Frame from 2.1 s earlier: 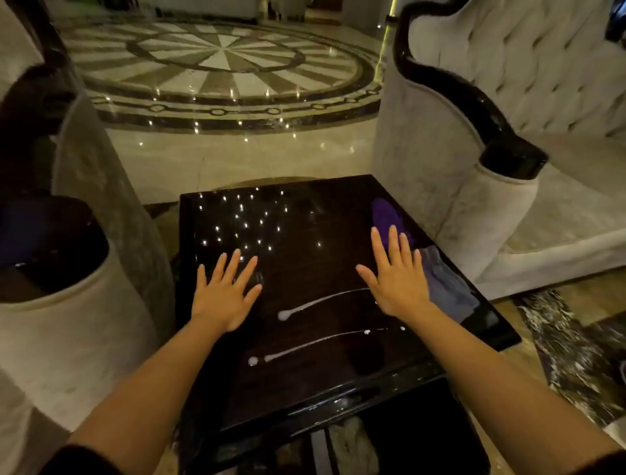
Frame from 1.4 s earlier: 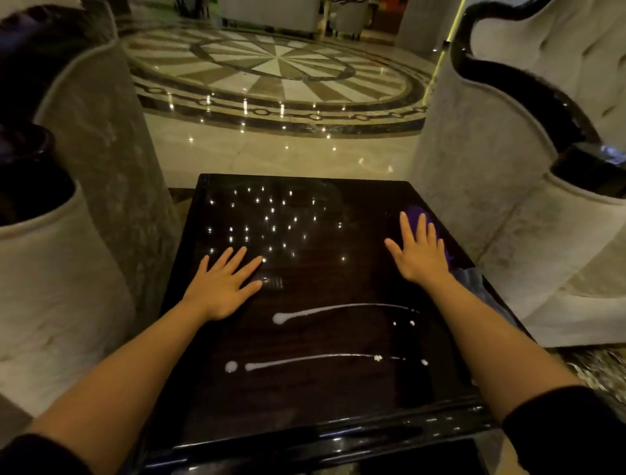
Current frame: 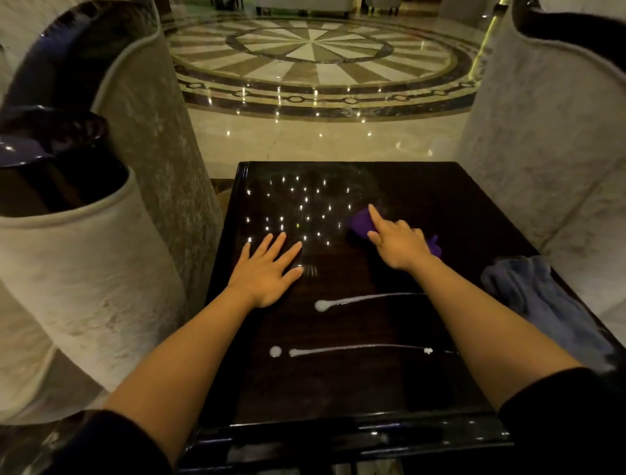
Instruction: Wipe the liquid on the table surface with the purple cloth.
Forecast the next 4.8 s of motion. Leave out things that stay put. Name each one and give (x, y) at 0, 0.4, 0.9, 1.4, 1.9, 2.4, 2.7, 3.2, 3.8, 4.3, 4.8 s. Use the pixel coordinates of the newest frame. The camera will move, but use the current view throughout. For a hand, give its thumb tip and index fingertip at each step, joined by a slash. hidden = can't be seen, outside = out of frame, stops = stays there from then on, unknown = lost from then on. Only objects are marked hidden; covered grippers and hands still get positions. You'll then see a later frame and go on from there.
purple cloth: (389, 233) (352, 261) (317, 313) (319, 369) (396, 420) (475, 344) (458, 255) (442, 271) (450, 359) outside (496, 347)
left hand: (300, 267)/(297, 239) (290, 263)/(288, 238) (289, 274)/(286, 239) (292, 266)/(285, 242) (291, 277)/(285, 252) (319, 289)/(311, 262) (317, 289)/(312, 261) (317, 289)/(312, 262) (327, 297)/(322, 268) (314, 289)/(308, 261) (316, 289)/(311, 261)
right hand: (368, 230)/(369, 204) (332, 260)/(333, 232) (292, 319)/(287, 282) (304, 373)/(281, 353) (369, 412)/(345, 392) (463, 329)/(442, 311) (440, 251)/(426, 235) (418, 264)/(410, 243) (420, 345)/(402, 316) outside/(398, 443) (476, 330)/(460, 297)

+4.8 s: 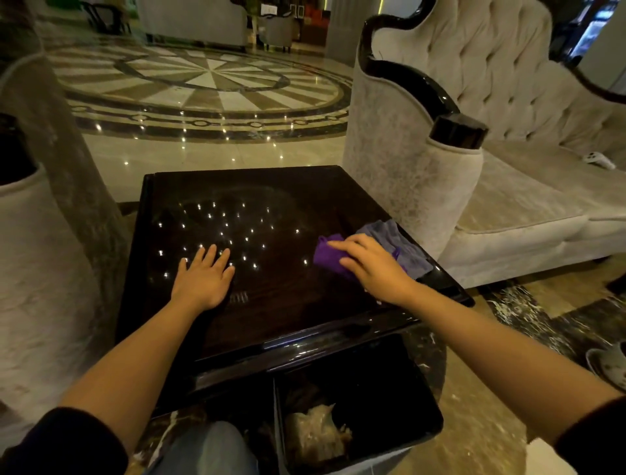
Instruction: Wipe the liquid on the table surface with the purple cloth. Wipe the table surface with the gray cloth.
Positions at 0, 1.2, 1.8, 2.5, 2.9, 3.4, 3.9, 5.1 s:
purple cloth: (342, 257) (352, 303) (374, 325) (384, 308) (382, 283) (353, 206) (341, 196) (356, 206)
left hand: (230, 265)/(223, 246) (230, 264)/(224, 246) (324, 368)/(338, 321) (374, 401)/(387, 346) (348, 348)/(364, 315) (240, 250)/(236, 229) stops
right hand: (341, 260)/(330, 242) (338, 309)/(328, 286) (368, 307)/(369, 278) (383, 287)/(386, 265) (380, 261)/(382, 241) (346, 192)/(351, 189) (339, 199)/(347, 194) (373, 246)/(378, 232)

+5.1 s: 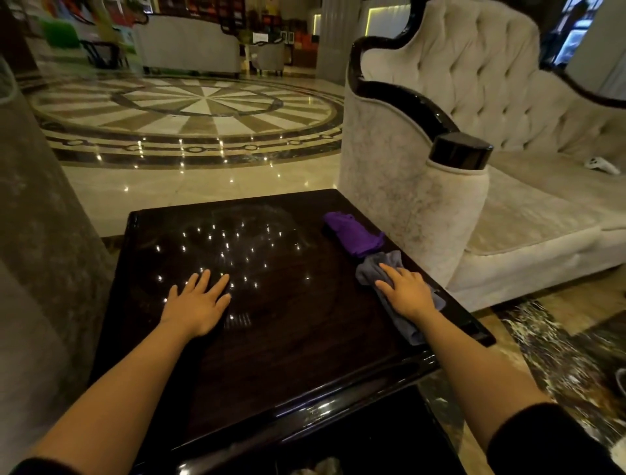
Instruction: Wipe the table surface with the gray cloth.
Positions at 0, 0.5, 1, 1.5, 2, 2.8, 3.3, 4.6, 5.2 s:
gray cloth: (397, 292) (323, 261) (271, 258) (228, 318) (251, 412) (327, 264) (292, 310) (382, 288) (339, 395)
left hand: (227, 293)/(224, 270) (205, 305)/(200, 279) (183, 331)/(172, 305) (182, 331)/(172, 305) (183, 333)/(170, 307) (181, 332)/(170, 306) (179, 333)/(168, 307) (189, 333)/(181, 306) (181, 331)/(170, 306)
right hand: (377, 280)/(382, 262) (314, 249)/(308, 235) (261, 254)/(263, 241) (222, 326)/(210, 310) (256, 409)/(233, 395) (314, 252)/(318, 237) (270, 315)/(256, 298) (359, 286)/(352, 271) (313, 381)/(295, 358)

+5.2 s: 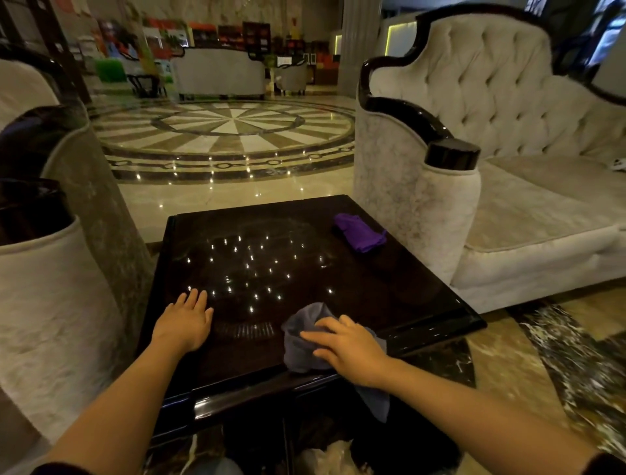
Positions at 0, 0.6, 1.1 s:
gray cloth: (331, 351) (404, 280) (402, 273)
right hand: (313, 346)/(299, 328) (380, 269)/(390, 255) (347, 279)/(357, 261)

